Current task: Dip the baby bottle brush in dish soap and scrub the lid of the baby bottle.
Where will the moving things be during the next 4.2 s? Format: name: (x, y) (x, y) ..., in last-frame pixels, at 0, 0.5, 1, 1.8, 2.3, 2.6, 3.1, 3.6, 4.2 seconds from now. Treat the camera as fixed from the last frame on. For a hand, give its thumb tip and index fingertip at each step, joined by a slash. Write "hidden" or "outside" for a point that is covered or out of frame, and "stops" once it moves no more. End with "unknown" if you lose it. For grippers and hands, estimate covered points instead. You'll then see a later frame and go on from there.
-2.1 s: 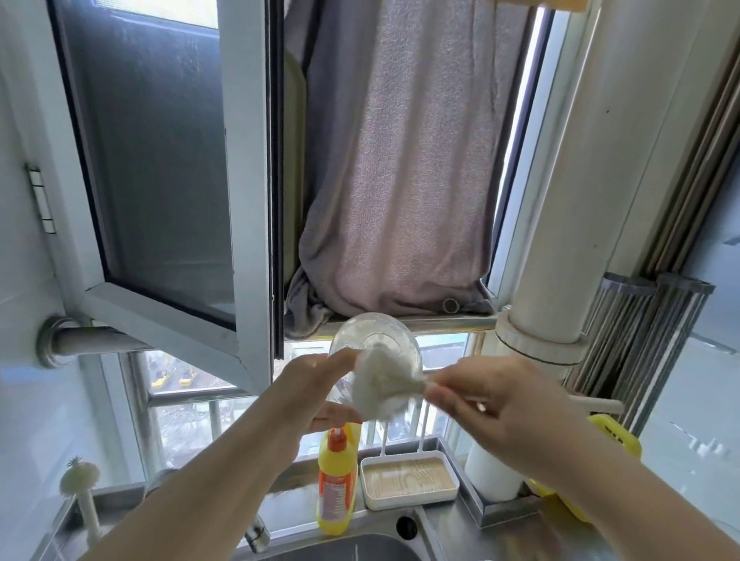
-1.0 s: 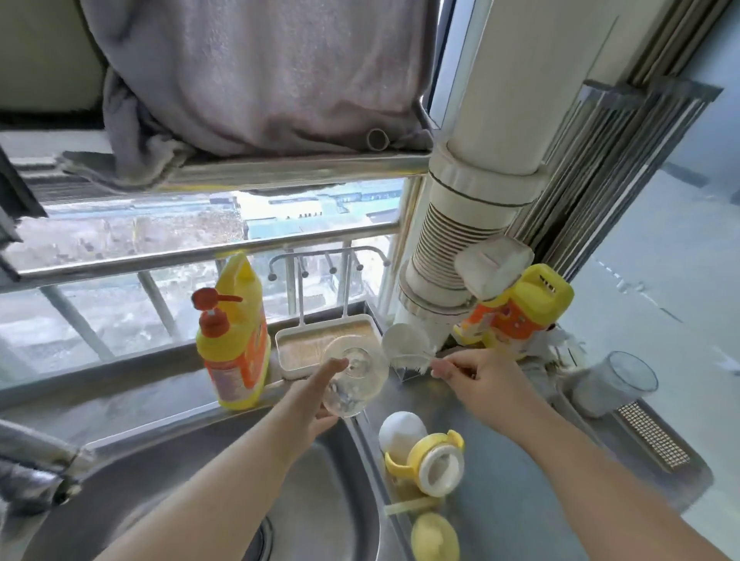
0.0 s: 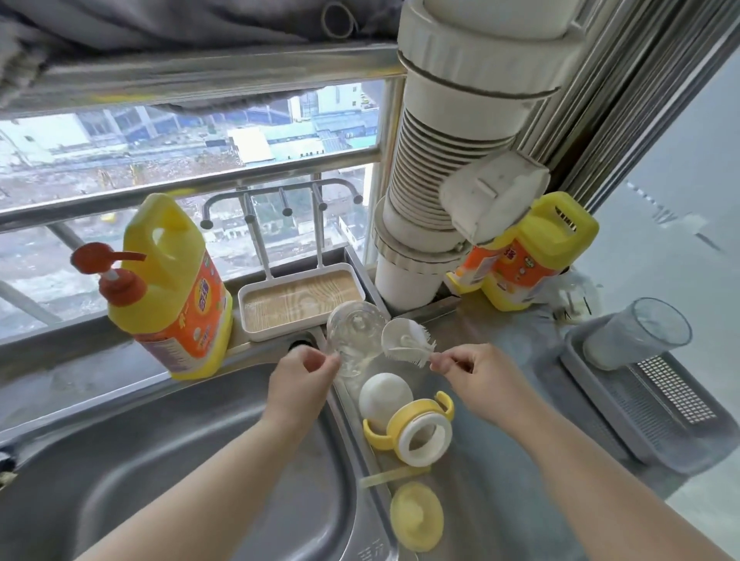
white sponge-head bottle brush: (413, 346) (431, 380) (435, 375) (333, 348) (129, 282) hidden hidden hidden hidden
white dome bottle lid: (385, 399) (392, 396) (393, 399) (288, 400) outside hidden hidden hidden hidden
left hand: (340, 349)/(332, 360) (387, 426)/(392, 375) (395, 431)/(398, 384) (268, 345)/(281, 354) (27, 375)/(69, 344) unknown
right hand: (432, 351)/(427, 364) (451, 385)/(450, 404) (457, 381)/(453, 398) (354, 367)/(350, 381) (196, 318)/(197, 344) unknown

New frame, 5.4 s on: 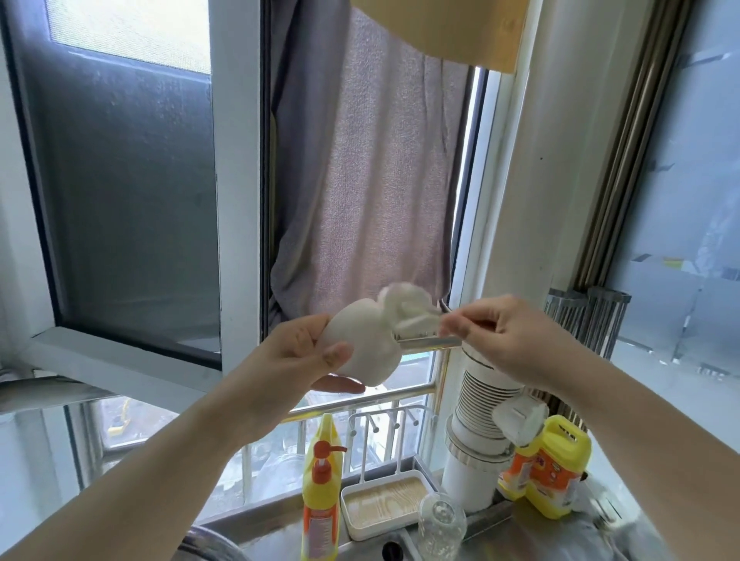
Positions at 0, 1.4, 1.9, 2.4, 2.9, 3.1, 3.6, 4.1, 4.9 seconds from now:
white sponge-head bottle brush: (413, 312) (418, 310) (390, 329) (395, 300) (423, 315) (416, 321) (405, 308) (409, 303) (419, 301)
white dome bottle lid: (361, 341) (356, 327) (356, 341) (364, 336) (364, 336) (367, 345) (365, 337) (373, 339) (369, 333)
left hand: (355, 345)/(371, 332) (352, 337)/(373, 311) (356, 341)/(363, 340) (367, 374)/(380, 334) (378, 372)/(388, 323) (384, 348)/(397, 332) (367, 325)/(388, 319) (382, 337)/(394, 316) (383, 338)/(389, 317)
right hand: (438, 325)/(427, 338) (448, 325)/(433, 335) (425, 337)/(411, 345) (427, 322)/(412, 331) (452, 327)/(436, 337) (447, 331)/(429, 342) (446, 325)/(426, 337) (447, 326)/(432, 338) (447, 317)/(430, 329)

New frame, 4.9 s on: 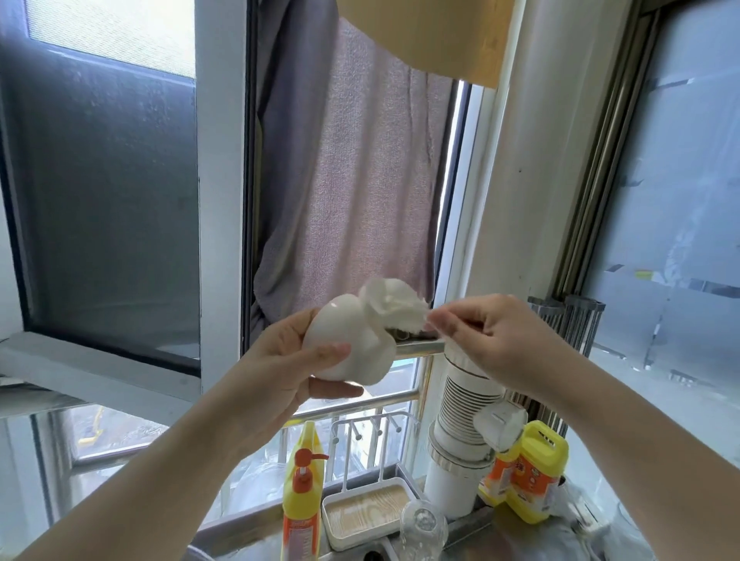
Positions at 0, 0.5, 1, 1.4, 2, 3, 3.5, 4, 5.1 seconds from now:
white sponge-head bottle brush: (399, 308) (401, 320) (394, 330) (401, 303) (387, 314) (354, 353) (352, 344) (351, 341) (355, 415)
white dome bottle lid: (349, 339) (345, 347) (346, 340) (359, 346) (344, 346) (310, 345) (313, 363) (338, 397) (320, 392)
left hand: (363, 344)/(370, 323) (353, 368)/(371, 333) (364, 380)/(380, 341) (365, 376)/(380, 334) (345, 369)/(366, 334) (316, 336)/(336, 336) (309, 334)/(332, 340) (331, 386)/(351, 362) (346, 455)/(352, 353)
right hand: (426, 323)/(410, 336) (431, 331)/(413, 342) (424, 341)/(410, 355) (429, 326)/(415, 341) (412, 331)/(395, 341) (382, 354)/(385, 369) (379, 348)/(375, 363) (358, 380)/(349, 368) (359, 394)/(373, 418)

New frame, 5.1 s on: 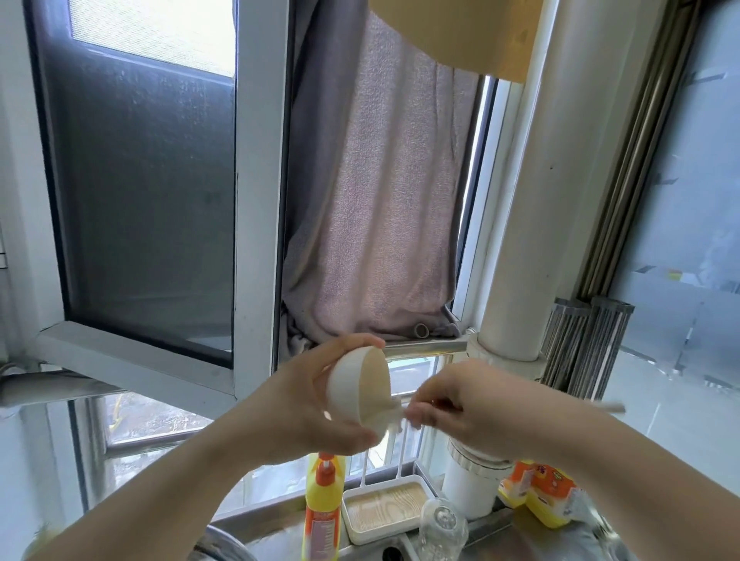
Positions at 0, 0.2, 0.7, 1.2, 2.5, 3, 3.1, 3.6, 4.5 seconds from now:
white sponge-head bottle brush: (390, 411) (390, 350) (382, 342) (375, 368) (370, 365) (367, 371) (368, 376) (361, 407) (376, 358)
white dome bottle lid: (357, 386) (356, 375) (346, 364) (352, 354) (348, 349) (355, 357) (356, 354) (345, 361) (353, 334)
left hand: (383, 449)/(389, 349) (380, 435)/(390, 339) (368, 422)/(378, 325) (373, 418)/(370, 312) (379, 379)/(365, 308) (391, 354)/(364, 314) (383, 377)/(377, 318) (373, 388)/(379, 326) (383, 410)/(367, 299)
right hand: (395, 390)/(406, 414) (405, 357)/(419, 372) (400, 351)/(409, 361) (379, 365)/(376, 403) (375, 363)/(371, 408) (371, 359)/(367, 398) (373, 364)/(368, 398) (372, 393)/(374, 440) (381, 355)/(377, 402)

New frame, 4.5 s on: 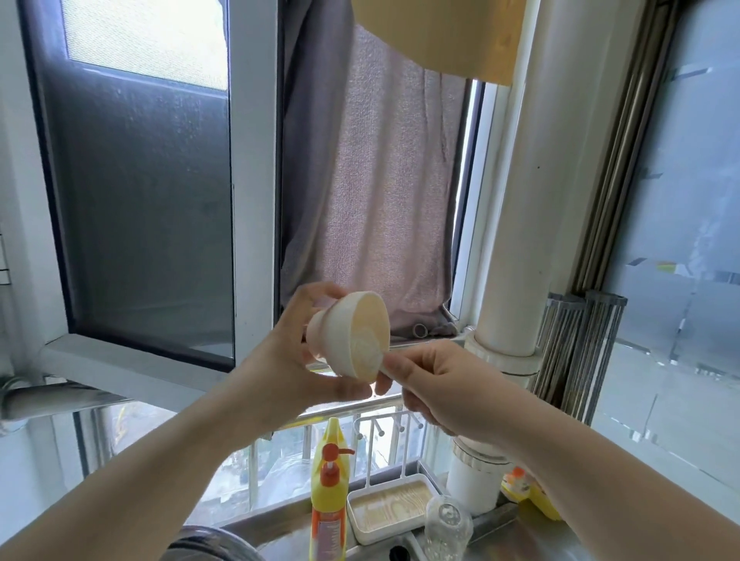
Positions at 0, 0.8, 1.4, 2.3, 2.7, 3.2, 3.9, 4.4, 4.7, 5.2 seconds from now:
white sponge-head bottle brush: (372, 356) (365, 364) (355, 359) (354, 384) (363, 342) (359, 361) (355, 378) (357, 398) (381, 340) (366, 367)
white dome bottle lid: (349, 334) (340, 346) (353, 341) (337, 338) (338, 345) (348, 335) (345, 335) (341, 346) (353, 353) (358, 346)
left hand: (380, 405)/(362, 300) (368, 369)/(367, 306) (384, 398)/(353, 310) (360, 361)/(360, 307) (377, 357)/(361, 311) (374, 404)/(370, 301) (370, 350)/(370, 302) (367, 357)/(362, 313) (374, 352)/(376, 315) (397, 412)/(363, 309)
right hand: (377, 353)/(374, 399) (374, 359)/(388, 392) (366, 350)/(361, 399) (354, 361)/(357, 417) (365, 342)/(385, 371) (364, 352)/(373, 406) (362, 351)/(367, 408) (367, 371)/(376, 424) (390, 349)/(410, 372) (371, 356)/(378, 410)

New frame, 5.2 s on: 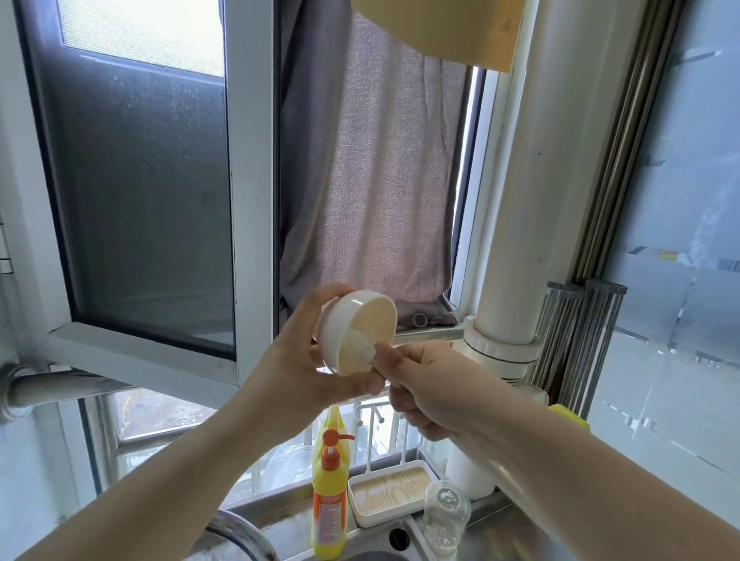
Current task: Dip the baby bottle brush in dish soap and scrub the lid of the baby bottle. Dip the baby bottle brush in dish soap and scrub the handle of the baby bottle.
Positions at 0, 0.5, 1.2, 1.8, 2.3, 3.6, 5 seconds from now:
white sponge-head bottle brush: (364, 350) (374, 335) (350, 379) (366, 340) (378, 369) (514, 528) outside
white dome bottle lid: (356, 330) (353, 340) (339, 338) (357, 333) (357, 349) (460, 544) (478, 555)
left hand: (395, 394)/(361, 293) (385, 346)/(374, 304) (372, 353)/(365, 304) (380, 392)/(369, 302) (398, 365)/(384, 315) (451, 545)/(453, 537) outside
right hand: (369, 340)/(376, 392) (370, 344)/(389, 377) (359, 356)/(368, 403) (377, 337)/(386, 374) (374, 354)/(392, 388) (526, 523)/outside outside

